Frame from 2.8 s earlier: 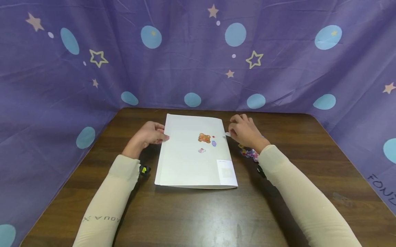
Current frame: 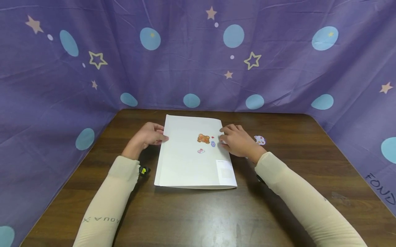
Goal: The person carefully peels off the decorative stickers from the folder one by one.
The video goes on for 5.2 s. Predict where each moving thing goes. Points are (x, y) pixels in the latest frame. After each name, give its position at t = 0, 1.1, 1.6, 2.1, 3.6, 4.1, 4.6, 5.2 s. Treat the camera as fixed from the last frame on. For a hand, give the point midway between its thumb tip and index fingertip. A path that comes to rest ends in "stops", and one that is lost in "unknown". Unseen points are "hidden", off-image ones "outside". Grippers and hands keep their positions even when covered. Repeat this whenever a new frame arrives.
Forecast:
small pink cupcake-like sticker: (200, 151) hidden hidden hidden hidden (226, 139) (236, 142) (237, 145)
right hand: (216, 143) (197, 150) (195, 150) (195, 152) (205, 144) (221, 141) (231, 142) (233, 145)

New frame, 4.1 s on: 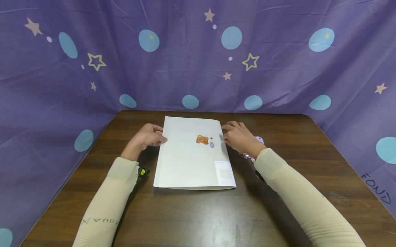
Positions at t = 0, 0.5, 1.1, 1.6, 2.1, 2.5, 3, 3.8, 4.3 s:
small pink cupcake-like sticker: (225, 140) (234, 143) (236, 145) stops
right hand: (220, 141) (230, 143) (232, 146) (233, 143) (224, 142) (217, 144) (209, 145) (206, 147) (205, 147)

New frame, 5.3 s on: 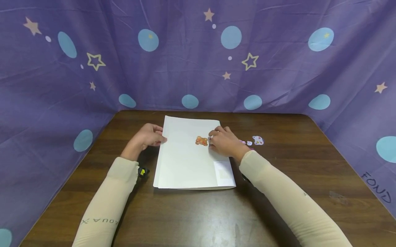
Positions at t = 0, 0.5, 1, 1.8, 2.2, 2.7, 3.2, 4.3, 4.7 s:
small purple oval sticker: hidden hidden hidden (213, 142) (218, 140) (233, 135) (236, 139) hidden hidden
right hand: (206, 146) (206, 144) (207, 143) (213, 143) (218, 140) (232, 137) (235, 139) (232, 142) (223, 140)

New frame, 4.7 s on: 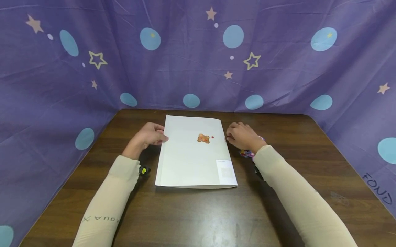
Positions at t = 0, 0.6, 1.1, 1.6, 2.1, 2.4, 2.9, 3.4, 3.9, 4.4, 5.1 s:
brown teddy bear sticker: (204, 138) (204, 138) (203, 138) (202, 139) (202, 142) (202, 141) (203, 138) (203, 134) (212, 131) (228, 132) (235, 139)
right hand: (224, 139) (208, 140) (204, 141) (202, 142) (202, 145) (202, 144) (201, 140) (201, 138) (210, 135) (225, 134) (234, 140)

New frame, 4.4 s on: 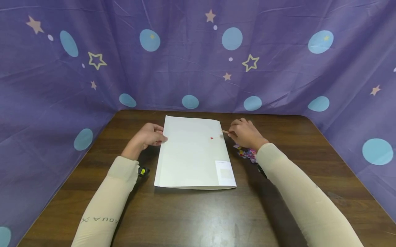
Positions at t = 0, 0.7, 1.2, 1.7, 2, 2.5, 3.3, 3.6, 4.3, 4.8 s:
brown teddy bear sticker: (226, 132) (234, 140) stops
right hand: (224, 135) (233, 141) (232, 144) (231, 143) (226, 140) (216, 137) (209, 139) (207, 139) stops

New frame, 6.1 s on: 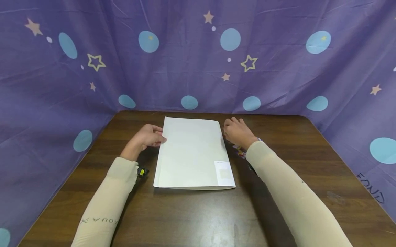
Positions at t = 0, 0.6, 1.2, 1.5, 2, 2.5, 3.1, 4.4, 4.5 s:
right hand: (222, 134) (230, 139) (232, 143) (233, 143) (234, 145) (226, 142) (218, 139) (213, 149) (213, 149)

